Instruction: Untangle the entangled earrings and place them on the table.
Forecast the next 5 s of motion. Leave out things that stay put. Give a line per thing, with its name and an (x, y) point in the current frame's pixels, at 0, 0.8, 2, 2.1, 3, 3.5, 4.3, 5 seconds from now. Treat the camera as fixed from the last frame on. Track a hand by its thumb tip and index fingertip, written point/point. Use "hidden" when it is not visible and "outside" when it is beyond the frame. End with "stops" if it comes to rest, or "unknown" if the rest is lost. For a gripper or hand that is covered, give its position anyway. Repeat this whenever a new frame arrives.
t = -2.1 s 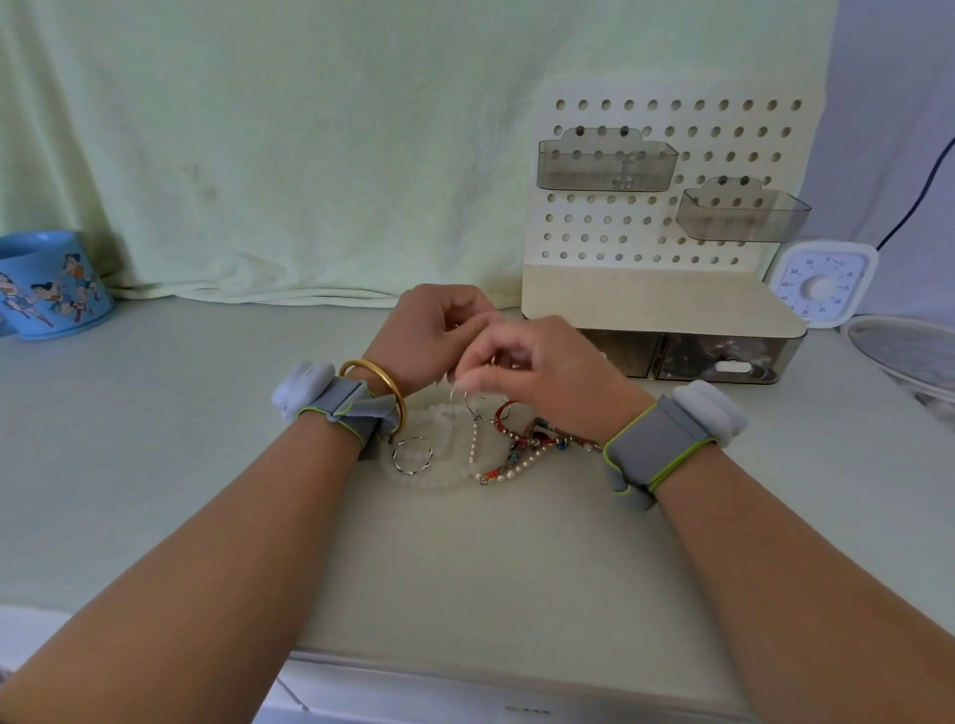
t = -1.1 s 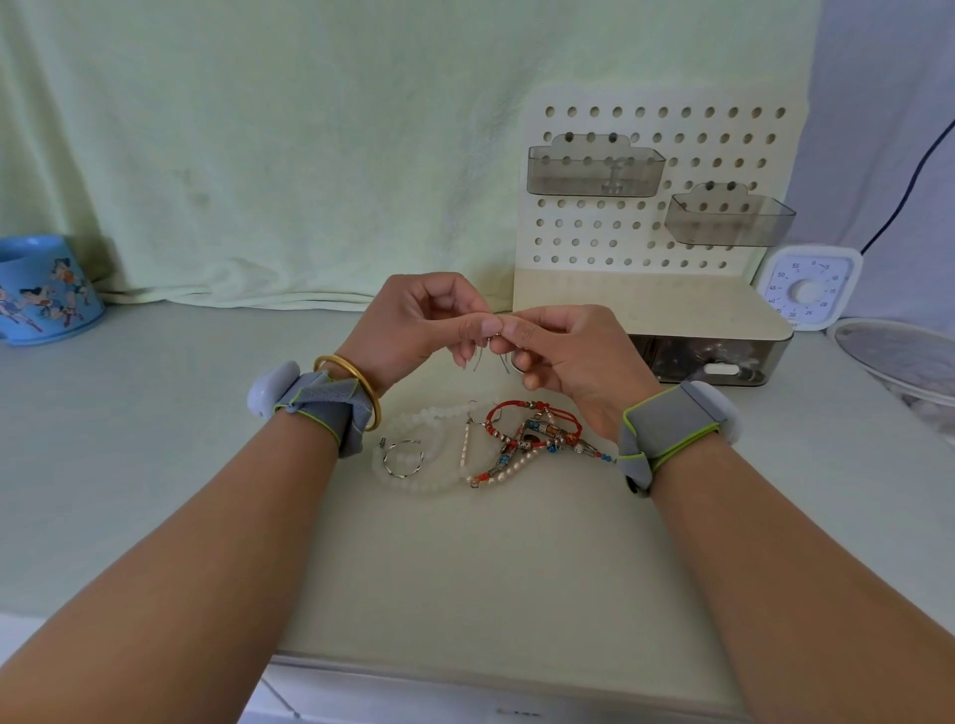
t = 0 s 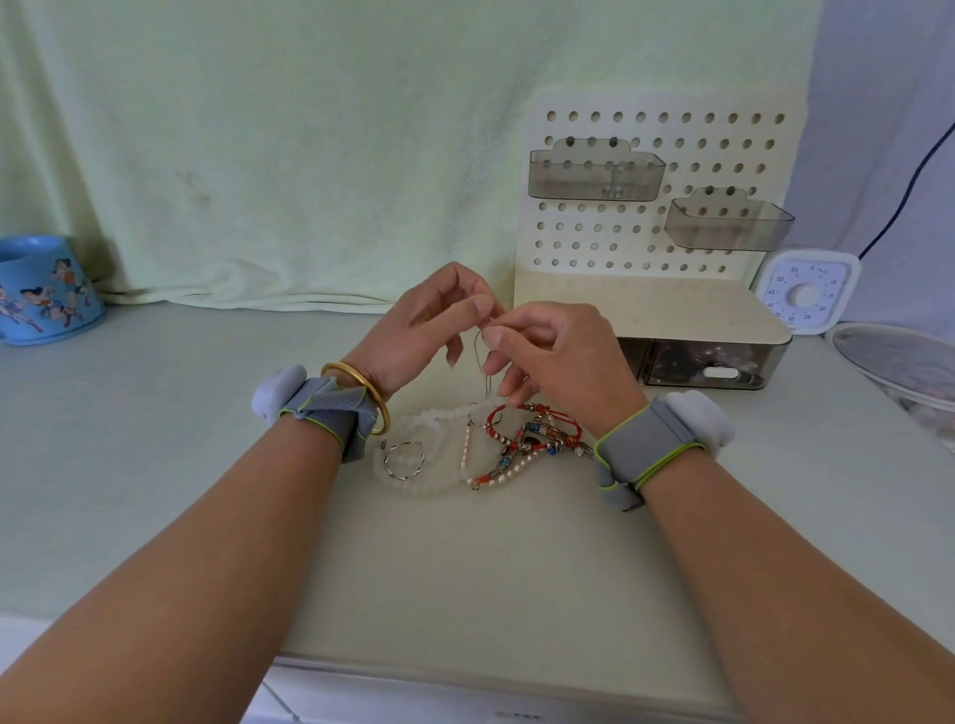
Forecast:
gold dangling earring: (485, 352) (481, 370) (283, 360) stops
left hand: (484, 303)/(488, 310) (486, 359)/(485, 347) (263, 361)/(272, 361) (263, 359)/(271, 360) (286, 352)/(272, 342) (450, 356)/(453, 353) (496, 399)/(488, 389) (483, 382)/(485, 388)
right hand: (494, 330)/(487, 332) (489, 353)/(495, 343) (288, 343)/(300, 348) (290, 342)/(302, 345) (301, 397)/(314, 349) (475, 359)/(463, 367) (503, 395)/(499, 383) (480, 421)/(485, 414)

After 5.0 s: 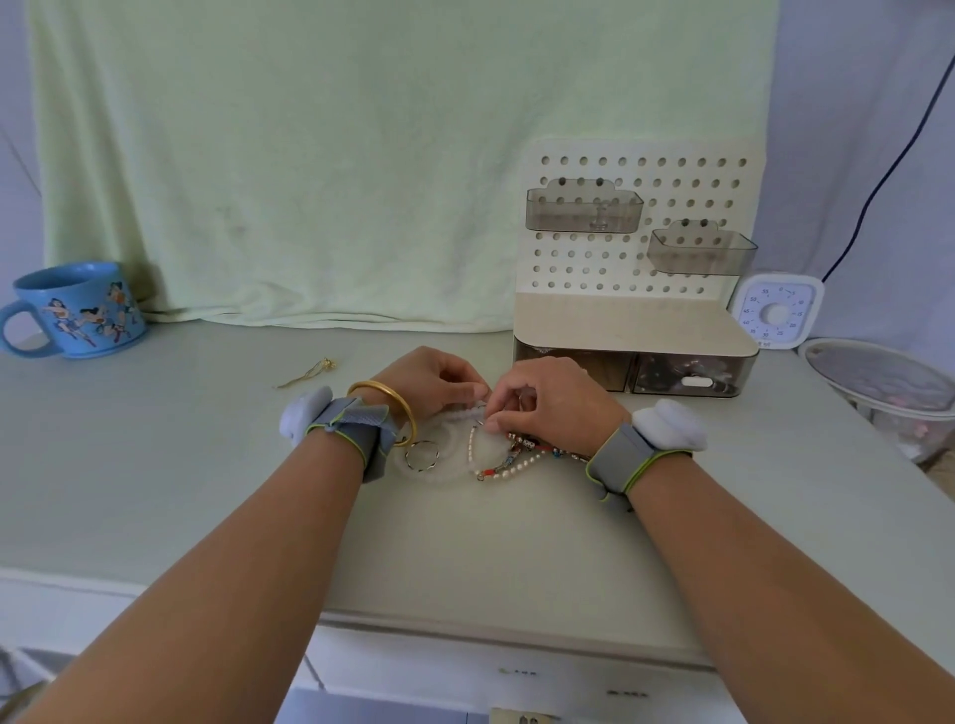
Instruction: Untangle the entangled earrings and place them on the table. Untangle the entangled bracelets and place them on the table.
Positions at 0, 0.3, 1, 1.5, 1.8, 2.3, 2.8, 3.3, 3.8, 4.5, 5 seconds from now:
silver hoop earring: (421, 455) (421, 455) (428, 448) (432, 443) (435, 440) (432, 398) (335, 383) (293, 392) stops
left hand: (486, 391)/(487, 395) (470, 387)/(477, 389) (428, 440)/(429, 433) (438, 452)/(427, 430) (423, 438)/(425, 430) (422, 401)/(421, 388) (334, 381)/(330, 381) (275, 385)/(279, 383) (296, 371)/(290, 362) (474, 427)/(475, 410) (583, 478)/(566, 433)
right hand: (483, 424)/(487, 418) (474, 410)/(478, 404) (470, 396)/(471, 403) (477, 403)/(452, 413) (475, 408)/(449, 417) (452, 385)/(439, 375) (330, 380)/(340, 375) (307, 386)/(307, 382) (301, 383)/(298, 377) (527, 406)/(522, 405) (621, 426)/(586, 416)

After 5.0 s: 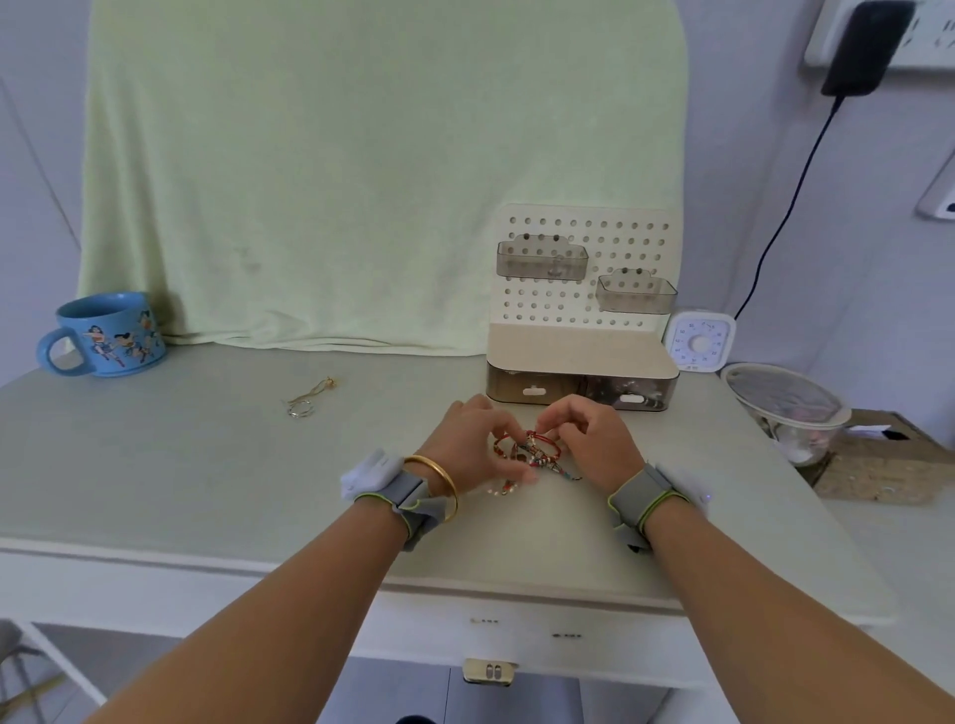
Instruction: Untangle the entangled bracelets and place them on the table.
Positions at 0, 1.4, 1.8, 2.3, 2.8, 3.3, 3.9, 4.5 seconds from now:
pearl strand: (501, 488) hidden (518, 443) (539, 400) (538, 402) (529, 418) (552, 437) (552, 437)
left hand: (537, 473)/(526, 438) (538, 456)/(515, 444) (518, 398)/(517, 405) (491, 391)/(506, 404) (473, 397)/(490, 396) (483, 395)/(483, 388) (502, 427)/(467, 427) (513, 395)/(518, 395)
right hand: (570, 434)/(542, 426) (541, 432)/(537, 423) (532, 416)/(529, 436) (578, 389)/(561, 410) (585, 381)/(583, 417) (564, 399)/(561, 403) (552, 412)/(546, 406) (539, 417)/(535, 418)

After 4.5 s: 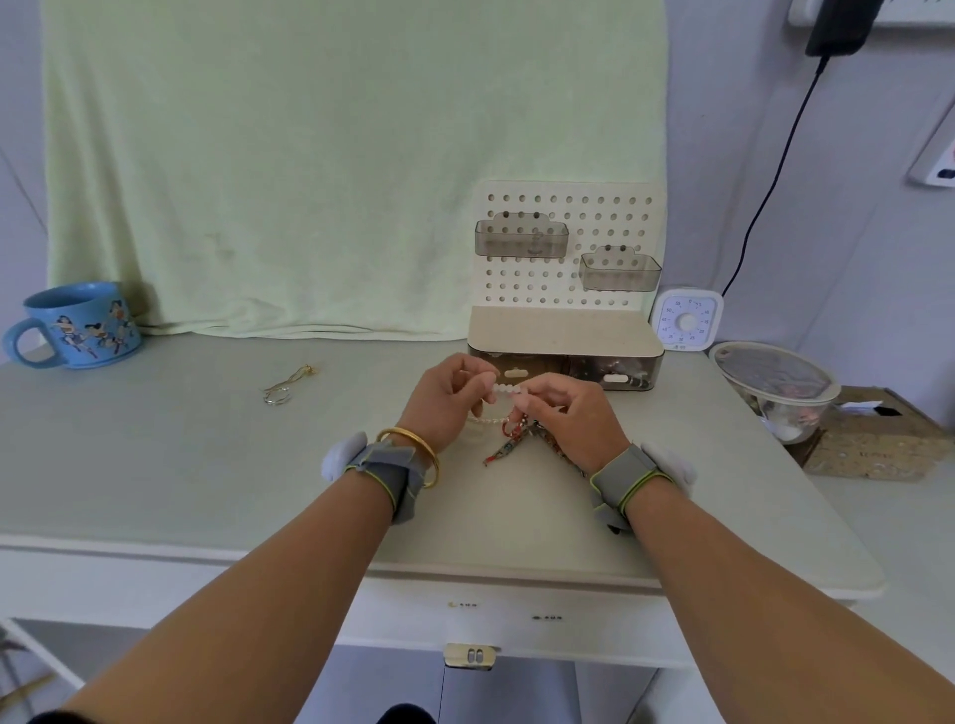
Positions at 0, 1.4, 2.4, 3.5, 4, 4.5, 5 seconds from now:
translucent white bead bracelet: (504, 390) (422, 406) stops
red cord charm bracelet: (516, 427) (516, 427) (521, 389) (525, 420) stops
multicolored woven bracelet: (528, 431) (528, 431) (528, 431) (541, 436) (501, 404) (501, 386) (437, 358)
left hand: (491, 376)/(496, 376) (520, 419)/(514, 411) (484, 370)/(493, 367) (533, 425)/(521, 421) (488, 376)/(499, 379) (482, 377)/(491, 378) (423, 374)/(427, 376)
right hand: (519, 398)/(514, 400) (558, 382)/(537, 376) (551, 371)/(547, 381) (554, 379)/(544, 380) (525, 392)/(519, 391) (526, 393)/(523, 381) (467, 341)/(463, 344)

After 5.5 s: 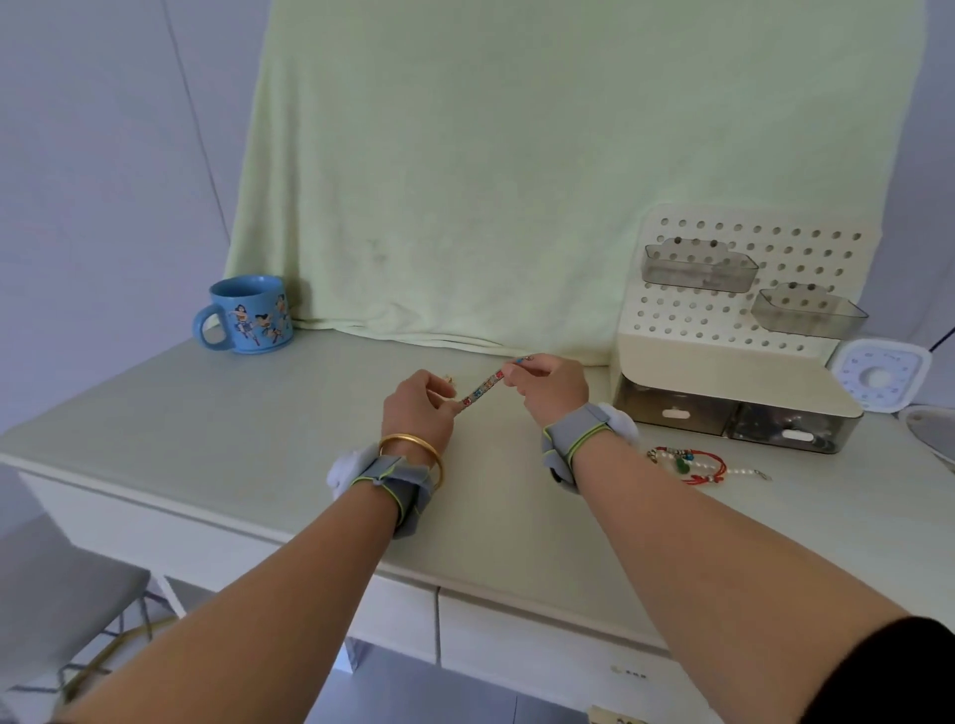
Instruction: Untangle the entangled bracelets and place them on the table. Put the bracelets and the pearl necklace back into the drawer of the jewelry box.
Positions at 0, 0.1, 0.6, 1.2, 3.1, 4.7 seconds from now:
red cord charm bracelet: (691, 466) (691, 466) (691, 466) (691, 466) (691, 466) (728, 497)
multicolored woven bracelet: (483, 387) (477, 389) (455, 382) (457, 399) stops
smoky plastic jewelry drawer: (792, 428) (792, 428) (792, 428) (792, 428) (827, 444) (953, 462)
left hand: (455, 401)/(452, 395) (451, 404)/(446, 399) (439, 399)/(436, 397) (447, 397)/(439, 395) (668, 443)/(654, 421) (675, 424)/(630, 436)
right hand: (504, 368)/(504, 372) (497, 369)/(495, 373) (465, 374)/(474, 376) (516, 405)/(508, 392) (804, 449)/(779, 452) (718, 456)/(742, 468)

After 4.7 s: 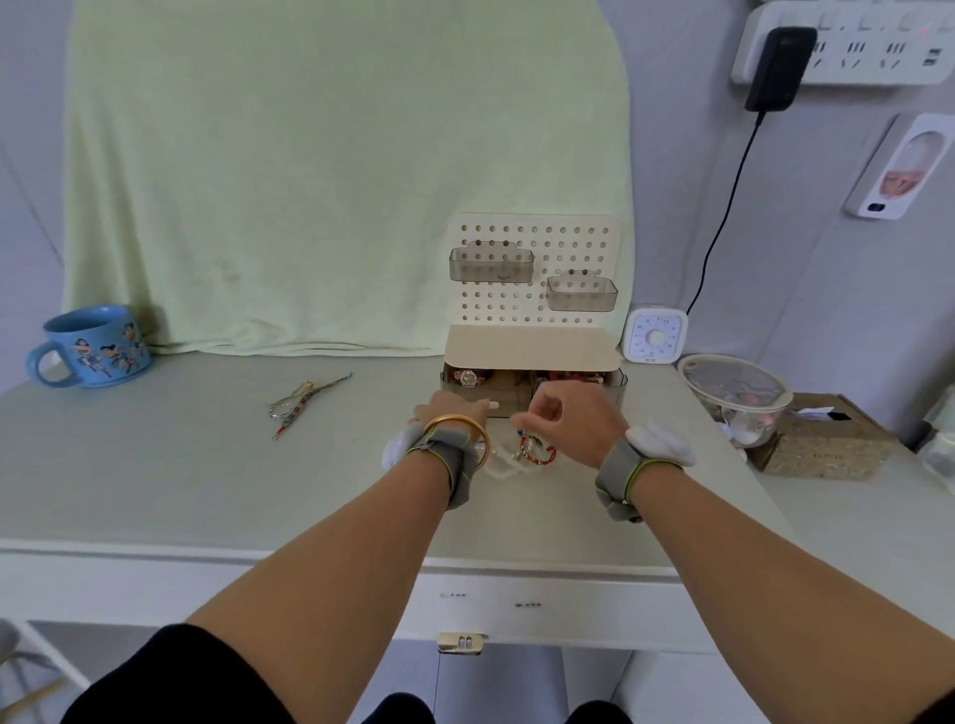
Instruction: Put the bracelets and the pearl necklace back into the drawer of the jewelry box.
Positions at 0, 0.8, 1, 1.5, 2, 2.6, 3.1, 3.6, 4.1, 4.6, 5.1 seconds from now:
red cord charm bracelet: (537, 446) (586, 377) (587, 374) (566, 386) (559, 373) (576, 356) (575, 355) (575, 370) (554, 387) hidden hidden
smoky plastic jewelry drawer: (589, 385) (589, 385) (589, 385) (589, 385) (589, 385) (589, 385) (589, 385) (589, 385) (589, 385) (553, 385) (559, 380)
left hand: (490, 396)/(464, 411) (513, 440)/(511, 443) (512, 438)/(510, 442) (514, 437)/(509, 443) (520, 439)/(514, 445) (522, 440)/(512, 447) (523, 439)/(514, 444) (523, 440)/(514, 443) (522, 438)/(514, 443) (521, 438)/(514, 441) (506, 438)/(504, 442)
right hand: (511, 415)/(531, 422) (583, 359)/(584, 364) (598, 374)/(593, 363) (558, 372)/(560, 363) (557, 383)/(565, 386) (594, 340)/(583, 344) (589, 340)/(583, 343) (591, 353)/(585, 356) (572, 359)/(562, 363) (564, 391)/(555, 389) (522, 400)/(532, 401)

